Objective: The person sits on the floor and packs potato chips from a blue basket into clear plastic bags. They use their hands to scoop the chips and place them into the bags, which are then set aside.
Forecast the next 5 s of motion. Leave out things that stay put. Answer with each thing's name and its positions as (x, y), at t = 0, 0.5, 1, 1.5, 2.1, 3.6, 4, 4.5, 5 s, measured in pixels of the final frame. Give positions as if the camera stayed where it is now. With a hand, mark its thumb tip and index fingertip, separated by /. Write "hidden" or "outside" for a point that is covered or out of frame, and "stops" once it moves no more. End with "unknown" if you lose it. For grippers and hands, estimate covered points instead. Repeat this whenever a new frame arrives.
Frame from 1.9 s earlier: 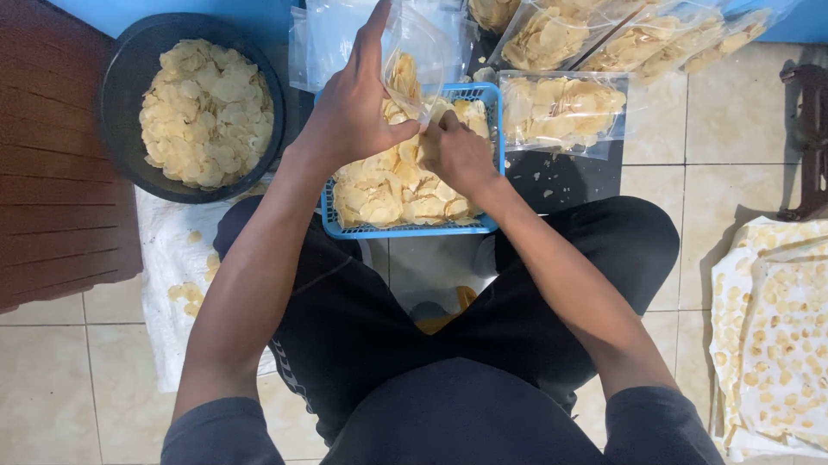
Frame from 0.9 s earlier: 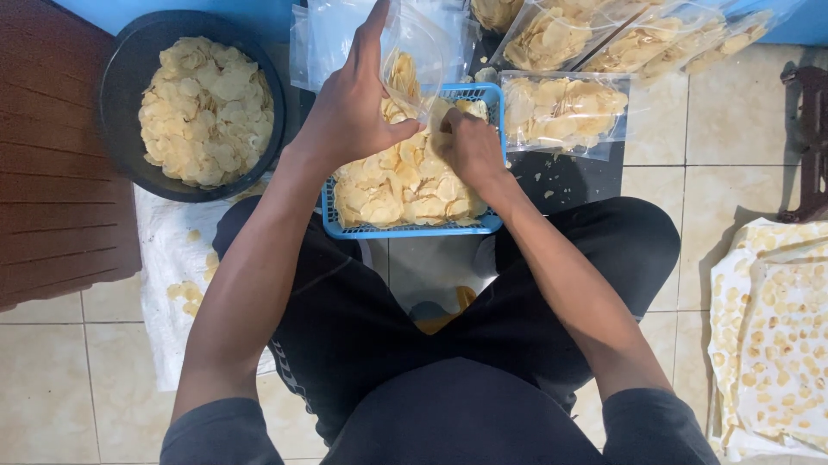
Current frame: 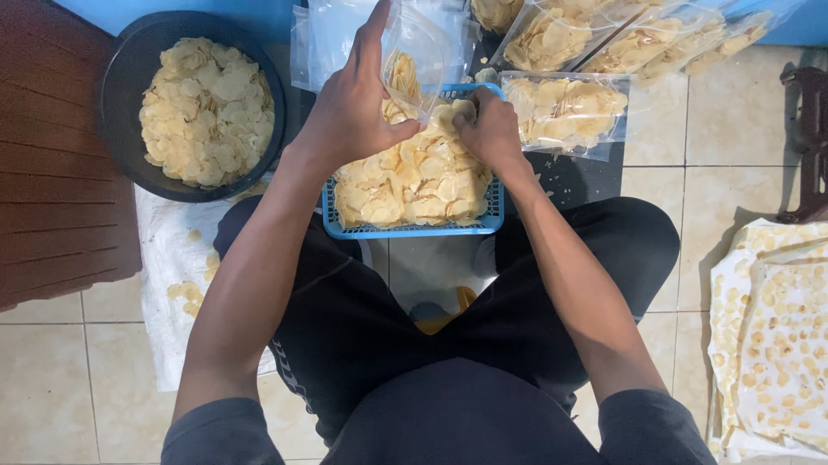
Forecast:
small stack of potato chips: (462, 112) (453, 111) (476, 54) hidden hidden hidden hidden hidden hidden
small stack of potato chips: hidden hidden hidden hidden hidden (449, 121) (438, 133) (434, 136) (441, 104)
left hand: (425, 122)/(389, 11) (425, 120)/(389, 13) (428, 123)/(392, 9) (435, 134)/(405, 14) (435, 134)/(410, 18) (428, 114)/(384, 7) stops
right hand: (461, 114)/(472, 113) (455, 104)/(472, 114) (486, 53)/(477, 64) (450, 53)/(453, 52) (460, 62)/(464, 53) (456, 119)/(464, 116) (448, 130)/(444, 125) (441, 145)/(436, 125) (430, 152)/(435, 146)

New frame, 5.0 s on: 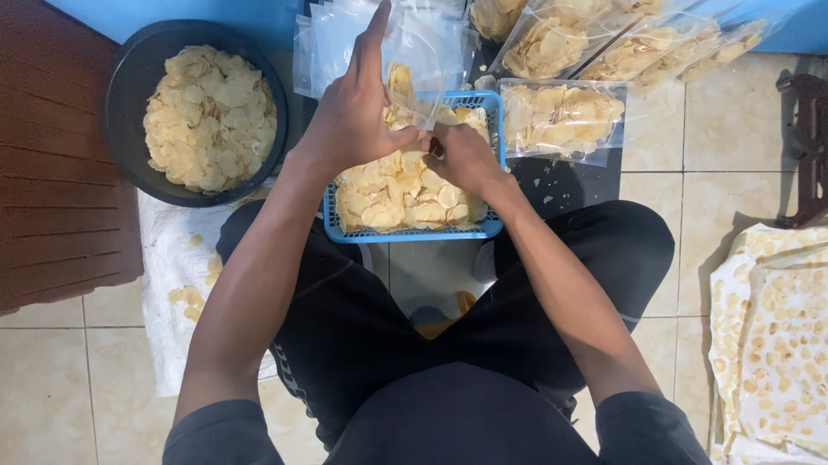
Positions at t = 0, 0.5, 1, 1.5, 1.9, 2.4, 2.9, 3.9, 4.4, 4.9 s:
clear plastic bag with chips: (408, 80) (412, 87) (406, 82) (408, 83) (405, 72) (385, 52) (400, 69) (403, 83) stops
small stack of potato chips: (439, 112) (453, 52) (408, 87) hidden hidden hidden hidden hidden hidden hidden
left hand: (426, 125)/(388, 17) (431, 134)/(395, 20) (425, 132)/(391, 19) (429, 122)/(390, 20) (426, 111)/(387, 17) (417, 91)/(347, 4) (426, 112)/(374, 17) (423, 118)/(380, 17) stops
right hand: (429, 159)/(434, 152) (458, 69)/(488, 54) (424, 84)/(425, 82) (445, 172)/(453, 153) (403, 212)/(389, 148) (440, 137)/(429, 103) (479, 132)/(457, 120) (462, 122)/(461, 123) (452, 166)/(464, 150) (441, 144)/(441, 118)

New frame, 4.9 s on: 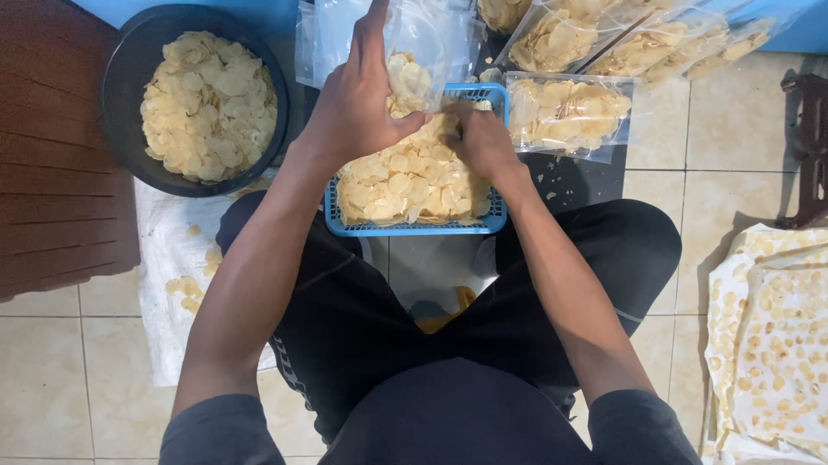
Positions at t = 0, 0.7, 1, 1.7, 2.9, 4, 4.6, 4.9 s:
clear plastic bag with chips: (413, 74) (416, 78) (422, 80) (425, 87) (408, 65) (411, 69) stops
small stack of potato chips: hidden (474, 74) (459, 37) hidden hidden hidden hidden hidden
left hand: (431, 109)/(392, 7) (430, 120)/(398, 11) (435, 125)/(400, 8) (439, 124)/(413, 11) (429, 103)/(387, 6) stops
right hand: (445, 137)/(446, 111) (481, 83)/(478, 67) (460, 54)/(476, 40) (432, 42)/(438, 34) (428, 148)/(460, 122) (451, 129)/(453, 122) (468, 119)/(457, 117) (455, 139)/(444, 125)

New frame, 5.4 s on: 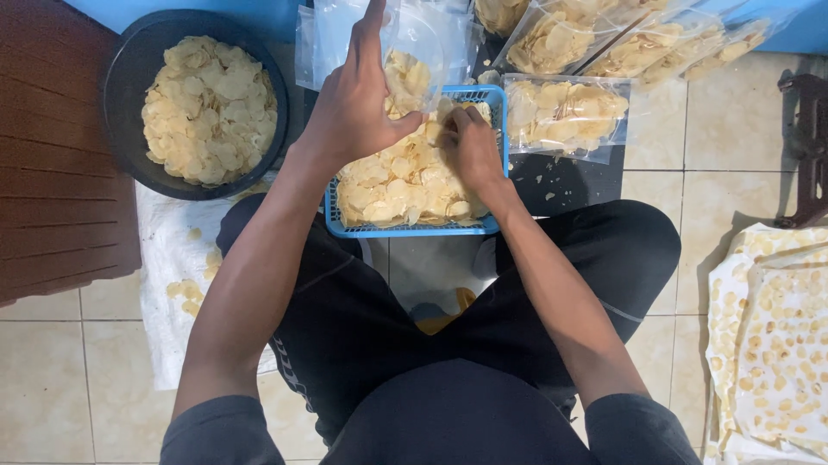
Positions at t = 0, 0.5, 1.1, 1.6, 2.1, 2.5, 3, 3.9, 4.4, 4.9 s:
clear plastic bag with chips: (410, 74) (412, 76) (415, 77) (418, 85) (421, 80) (401, 66) (393, 64) (399, 69) (412, 75) (428, 83)
small stack of potato chips: (448, 128) (460, 115) (483, 71) (426, 82) hidden hidden hidden hidden hidden hidden
small stack of potato chips: hidden hidden hidden hidden hidden hidden hidden hidden (455, 129) (486, 45)
left hand: (428, 110)/(386, 5) (430, 111)/(391, 5) (428, 115)/(391, 5) (428, 130)/(401, 12) (435, 117)/(398, 10) (425, 92)/outside (416, 92)/(363, 4) (423, 96)/(370, 2) (428, 119)/(389, 7) (435, 125)/(403, 9)
right hand: (454, 142)/(447, 128) (467, 107)/(462, 105) (481, 74)/(482, 53) (443, 79)/(429, 60) (468, 44)/(460, 38) (445, 125)/(426, 118) (433, 131)/(439, 126) (480, 139)/(467, 131) (458, 132)/(463, 130) (482, 48)/(486, 26)

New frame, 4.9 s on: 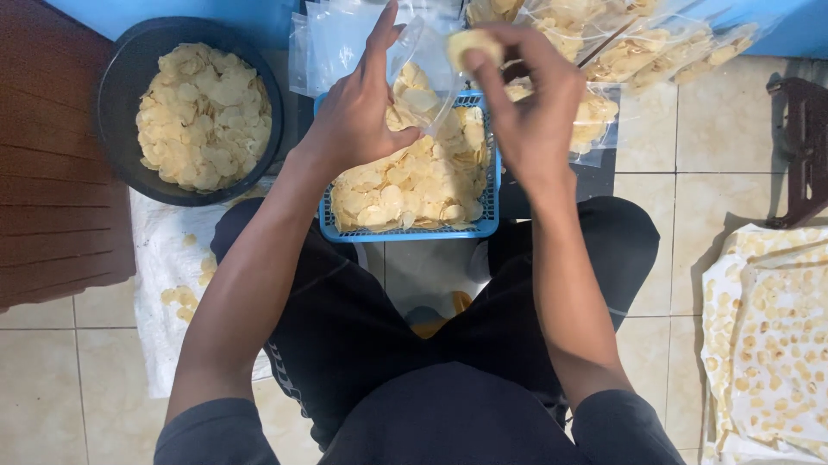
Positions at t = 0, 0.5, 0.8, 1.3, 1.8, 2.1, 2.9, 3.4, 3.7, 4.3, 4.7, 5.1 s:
clear plastic bag with chips: (419, 88) (415, 91) (415, 88) (407, 67) (404, 69) (404, 69) (403, 67) (405, 67) (409, 68) (399, 66) (396, 62) (412, 68)
small stack of potato chips: (474, 50) (432, 67) hidden hidden hidden hidden hidden hidden hidden hidden hidden hidden
small stack of potato chips: hidden hidden hidden hidden hidden hidden hidden hidden hidden hidden (462, 89) (441, 35)
left hand: (427, 129)/(392, 16) (426, 133)/(396, 20) (429, 129)/(392, 21) (422, 110)/(381, 14) (421, 114)/(383, 19) (420, 113)/(378, 13) (418, 111)/(381, 18) (417, 110)/(380, 16) (420, 111)/(389, 19) (404, 120)/outside (408, 111)/outside (413, 128)/(390, 9)
right hand: (470, 53)/(474, 32) (431, 57)/(442, 47) (440, 58)/(426, 46) (461, 147)/(455, 138) (440, 162)/(428, 134) (450, 137)/(436, 129) (438, 158)/(424, 134) (436, 158)/(435, 152) (417, 140)/(421, 140) (415, 147)/(412, 140) (461, 87)/(466, 82) (437, 56)/(445, 32)

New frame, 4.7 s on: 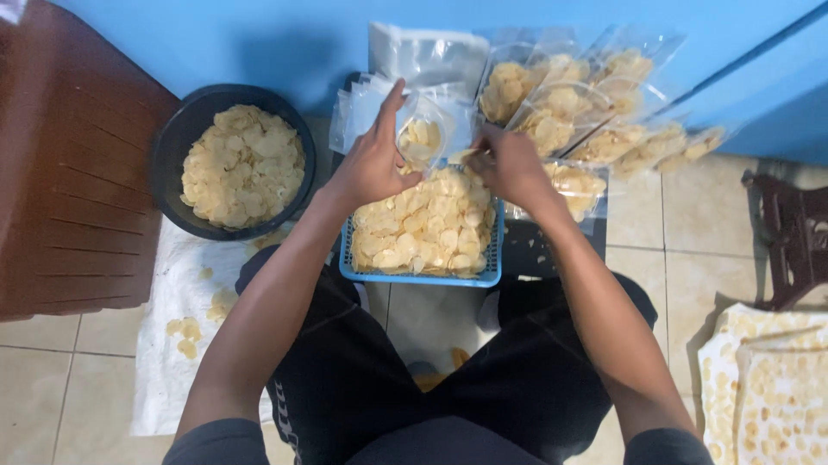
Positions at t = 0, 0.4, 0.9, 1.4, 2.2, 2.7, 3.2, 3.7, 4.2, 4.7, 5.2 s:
clear plastic bag with chips: (420, 137) (432, 142) (431, 146) (409, 131) (389, 121) (387, 122) (388, 121) (418, 139) (414, 143) stops
small stack of potato chips: (471, 160) (457, 120) (436, 134) hidden hidden hidden hidden hidden hidden hidden hidden
left hand: (427, 174)/(401, 82) (430, 187)/(419, 101) (431, 181)/(419, 102) (420, 144)/(377, 76) (409, 136)/(357, 86) (407, 137)/(354, 85) (410, 142)/(355, 80) (427, 175)/(398, 98) (424, 178)/(400, 100) (425, 178)/(403, 105) (428, 180)/(408, 104)
right hand: (470, 158)/(475, 155) (453, 134)/(460, 118) (444, 124)/(449, 112) (485, 97)/(475, 93) (396, 276)/(365, 237) (404, 227)/(379, 208) (446, 201)/(432, 184) (453, 202)/(472, 200) (460, 191)/(457, 193) (458, 184)/(470, 197) (469, 179)/(461, 182)

